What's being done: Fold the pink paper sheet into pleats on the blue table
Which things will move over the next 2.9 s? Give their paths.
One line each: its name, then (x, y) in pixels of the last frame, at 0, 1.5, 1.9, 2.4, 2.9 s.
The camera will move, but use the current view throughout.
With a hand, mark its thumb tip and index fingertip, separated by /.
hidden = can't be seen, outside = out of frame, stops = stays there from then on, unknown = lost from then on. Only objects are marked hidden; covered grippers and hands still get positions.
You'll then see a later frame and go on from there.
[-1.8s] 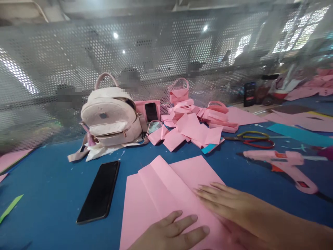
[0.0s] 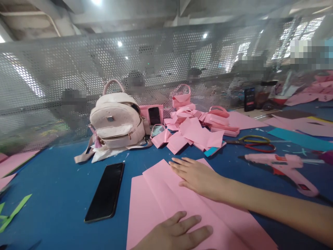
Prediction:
pink paper sheet with creases: (191, 207) (219, 234) (204, 227) (206, 218) (206, 214)
left hand: outside (207, 232)/(219, 234) (196, 210)/(192, 194) (195, 187)/(185, 197) (165, 195)/(143, 211)
right hand: (178, 184)/(170, 168) outside (236, 244)/(232, 224) (213, 179)/(213, 185) (207, 176)/(211, 179)

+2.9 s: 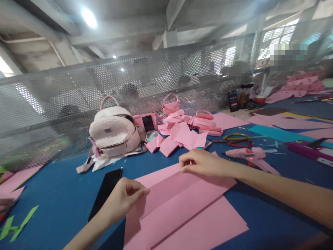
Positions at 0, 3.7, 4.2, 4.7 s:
pink paper sheet with creases: (181, 199) (164, 192) (170, 193) (172, 193)
right hand: (184, 170)/(187, 172) (159, 198)/(150, 184) (189, 172)/(182, 163) (192, 168)/(189, 158)

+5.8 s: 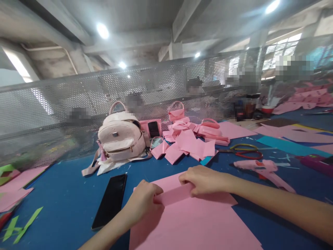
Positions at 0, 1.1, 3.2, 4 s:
pink paper sheet with creases: (181, 200) (185, 209) (188, 210) (187, 212)
left hand: (159, 204)/(157, 207) (166, 222)/(183, 209) outside/(147, 234) (178, 205)/(178, 209)
right hand: (195, 193)/(190, 190) (200, 221)/(181, 207) (246, 230)/(229, 204) (181, 197)/(186, 205)

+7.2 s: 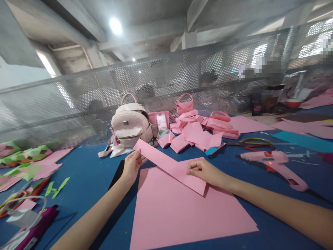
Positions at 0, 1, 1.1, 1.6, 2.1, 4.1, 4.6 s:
pink paper sheet with creases: (170, 166) (163, 164) (164, 168) (174, 170) (175, 168) (184, 169) (188, 171)
left hand: (139, 148)/(141, 147) (159, 161)/(161, 153) (160, 161)/(162, 156) (171, 165)/(172, 163) (170, 167)/(170, 160) (167, 173)/(175, 175) (168, 175)/(178, 167)
right hand: (185, 171)/(196, 175) (185, 171)/(187, 176) (184, 178)/(180, 174) (188, 172)/(180, 161) (190, 175)/(178, 160) unknown

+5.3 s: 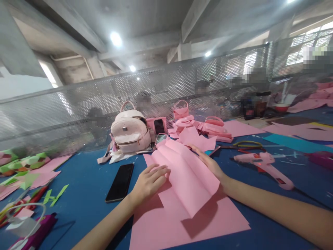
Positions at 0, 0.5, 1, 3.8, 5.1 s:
pink paper sheet with creases: (182, 175) (187, 192) (183, 207) hidden hidden
left hand: (161, 177)/(168, 183) (155, 187)/(159, 193) (158, 216)/(157, 217) unknown
right hand: (194, 150)/(187, 146) (193, 165)/(185, 163) (210, 205)/(201, 207) unknown

